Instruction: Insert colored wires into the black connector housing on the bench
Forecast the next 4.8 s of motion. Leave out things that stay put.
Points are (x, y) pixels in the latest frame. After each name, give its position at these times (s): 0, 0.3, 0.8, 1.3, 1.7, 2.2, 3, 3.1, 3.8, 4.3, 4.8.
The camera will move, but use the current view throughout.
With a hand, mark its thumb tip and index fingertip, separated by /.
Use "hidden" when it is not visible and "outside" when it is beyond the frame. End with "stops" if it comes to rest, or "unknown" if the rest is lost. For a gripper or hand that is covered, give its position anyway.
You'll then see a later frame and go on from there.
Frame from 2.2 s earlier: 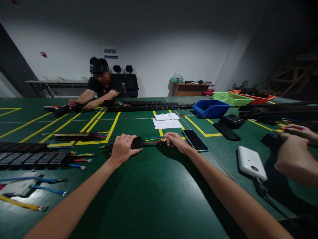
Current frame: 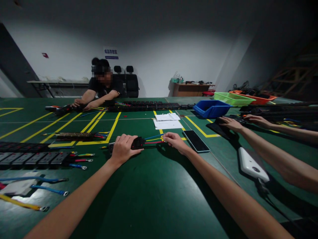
left hand: (142, 149)/(137, 137) (142, 149)/(137, 137) (141, 147)/(139, 140) (142, 149)/(140, 147) (141, 144)/(138, 141) (141, 144)/(138, 142) (141, 144)/(138, 142) (141, 145)/(138, 142) (143, 149)/(148, 141) (142, 149)/(149, 142) (141, 148)/(145, 144)

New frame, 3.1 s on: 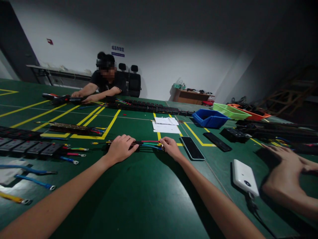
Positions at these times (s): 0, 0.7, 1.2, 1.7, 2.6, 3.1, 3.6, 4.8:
left hand: (138, 145)/(135, 142) (139, 150)/(146, 142) (139, 150)/(146, 144) (138, 149)/(143, 145) (139, 145)/(134, 143) stops

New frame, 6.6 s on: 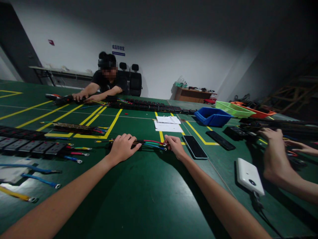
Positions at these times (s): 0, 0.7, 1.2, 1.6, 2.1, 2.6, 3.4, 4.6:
right hand: (165, 135)/(164, 144) (165, 137)/(164, 143) (162, 143)/(163, 147) (162, 144)/(164, 148) (162, 145)/(164, 147) (162, 144)/(164, 147) (163, 147)/(163, 146) (163, 143)/(164, 144)

